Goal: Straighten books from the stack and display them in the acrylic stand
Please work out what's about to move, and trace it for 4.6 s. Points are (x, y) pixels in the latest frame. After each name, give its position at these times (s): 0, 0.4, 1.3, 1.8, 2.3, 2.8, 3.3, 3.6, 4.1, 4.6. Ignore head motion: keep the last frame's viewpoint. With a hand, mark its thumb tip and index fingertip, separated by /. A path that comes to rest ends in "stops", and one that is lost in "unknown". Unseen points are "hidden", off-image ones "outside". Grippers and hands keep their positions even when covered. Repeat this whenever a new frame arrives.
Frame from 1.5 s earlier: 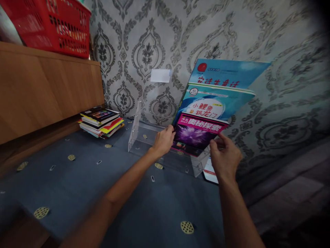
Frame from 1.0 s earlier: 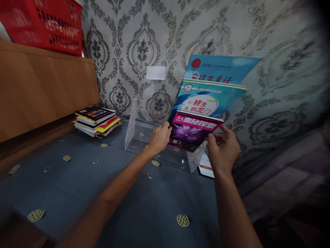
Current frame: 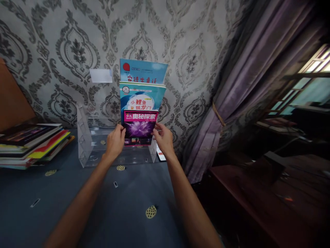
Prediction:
black and navy military book: (26, 135) (26, 135) (26, 135) (26, 135) (24, 136) (25, 142) (20, 149) (15, 165) (25, 204) (73, 214)
left hand: (124, 129)/(125, 130) (125, 129)/(125, 131) (118, 131)/(118, 131) (58, 138)/(54, 134) (27, 147)/(25, 140) (15, 152)/(25, 146) (6, 171)/(21, 156) (1, 187)/(20, 168) (12, 231)/(39, 207) (67, 240)/(83, 217)
right hand: (153, 129)/(153, 123) (156, 129)/(154, 125) (157, 127)/(155, 124) (156, 126)/(156, 124) (154, 129)/(160, 119) (155, 139)/(165, 124) (150, 156)/(150, 152) (133, 181)/(128, 180) (131, 184)/(127, 185) (130, 186)/(124, 186)

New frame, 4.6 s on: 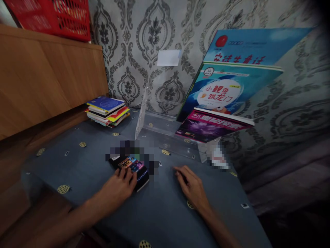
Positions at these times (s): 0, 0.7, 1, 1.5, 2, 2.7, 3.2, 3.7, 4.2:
black and navy military book: (129, 169) (155, 188) (153, 181) (153, 182) (153, 181) (150, 180) (152, 181) (152, 177) (154, 174)
left hand: (126, 182)/(135, 174) (132, 197)/(151, 195) (140, 173)/(148, 164) (141, 166)/(146, 158) (141, 165)/(145, 157) (146, 159)/(153, 157) (161, 207)/(172, 195) (154, 211)/(170, 207) (159, 208)/(169, 203)
right hand: (178, 172)/(171, 170) (165, 183)/(160, 176) (165, 185)/(160, 175) (142, 173)/(142, 163) (157, 163)/(159, 154) (173, 166)/(166, 157) stops

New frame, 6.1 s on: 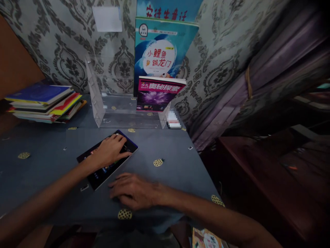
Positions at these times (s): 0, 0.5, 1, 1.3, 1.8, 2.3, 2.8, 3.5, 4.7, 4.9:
black and navy military book: (107, 158) (108, 157) (107, 157) (107, 157) (107, 157) (106, 156) (111, 153) (110, 152) (112, 153) (111, 154)
left hand: (131, 151)/(125, 143) (132, 152)/(128, 150) (131, 150)/(128, 151) (131, 150)/(127, 151) (131, 152)/(127, 150) (120, 155)/(123, 145) (118, 175)/(124, 153) (105, 171)/(118, 167) (104, 154)/(106, 148) (102, 149)/(104, 144)
right hand: (119, 196)/(108, 202) (147, 138)/(143, 134) (146, 140)/(142, 136) (146, 139)/(142, 135) (139, 148)/(133, 144) (134, 147)/(129, 137) (134, 140)/(130, 133) (133, 144)/(127, 137) (119, 171)/(112, 170) (123, 164)/(117, 159)

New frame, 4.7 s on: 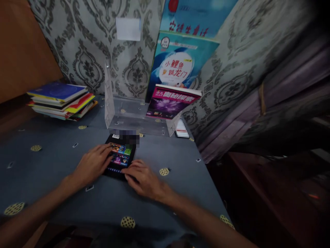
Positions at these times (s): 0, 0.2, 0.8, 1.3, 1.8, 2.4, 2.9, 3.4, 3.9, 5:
black and navy military book: (119, 156) (118, 156) (116, 156) (123, 151) (145, 167) (136, 150) (149, 139) (167, 121) (175, 82) (168, 99)
left hand: (112, 155)/(113, 149) (110, 151)/(111, 145) (111, 148)/(113, 143) (113, 146)/(118, 133) (113, 166)/(132, 166) (119, 143)/(108, 122) (137, 132)/(138, 130) (155, 116)/(154, 114) (158, 82)/(157, 80) (150, 102)/(148, 100)
right hand: (126, 175)/(119, 173) (130, 168)/(124, 163) (131, 165)/(127, 160) (147, 144)/(138, 154) (147, 143)/(140, 155) (152, 144)/(148, 139) (166, 135)/(162, 130) (186, 122)/(182, 119) (195, 85)/(191, 82) (185, 100)/(184, 98)

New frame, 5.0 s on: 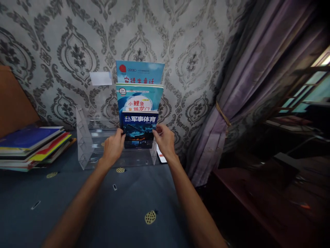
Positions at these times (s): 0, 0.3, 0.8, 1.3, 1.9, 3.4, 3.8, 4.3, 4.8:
right hand: (154, 130)/(153, 127) (155, 130)/(155, 124) (154, 130)/(152, 126) (155, 130)/(152, 128) (157, 129)/(153, 127) (156, 127)/(154, 125) (157, 125)/(156, 124) (160, 124)/(159, 121) (159, 125)/(161, 118)

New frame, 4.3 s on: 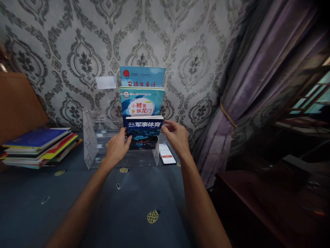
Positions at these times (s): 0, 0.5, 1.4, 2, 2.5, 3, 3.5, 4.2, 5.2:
thin blue notice booklet: (37, 138) (37, 138) (34, 138) (30, 143) (45, 160) (104, 185) (123, 167) (121, 165) (104, 229)
left hand: (130, 136)/(127, 130) (125, 140)/(123, 131) (40, 150)/(42, 147) (40, 153)/(38, 150) (43, 182)/(53, 179) (85, 175)/(88, 184) (116, 185)/(120, 183) (113, 182)/(115, 174) (96, 202)/(97, 197)
right hand: (162, 126)/(161, 122) (161, 126)/(163, 119) (126, 145)/(123, 140) (111, 198)/(110, 202) (116, 205)/(108, 192) (113, 203)/(117, 204) (127, 180)/(129, 181) (133, 180)/(134, 182) (118, 204)/(113, 193)

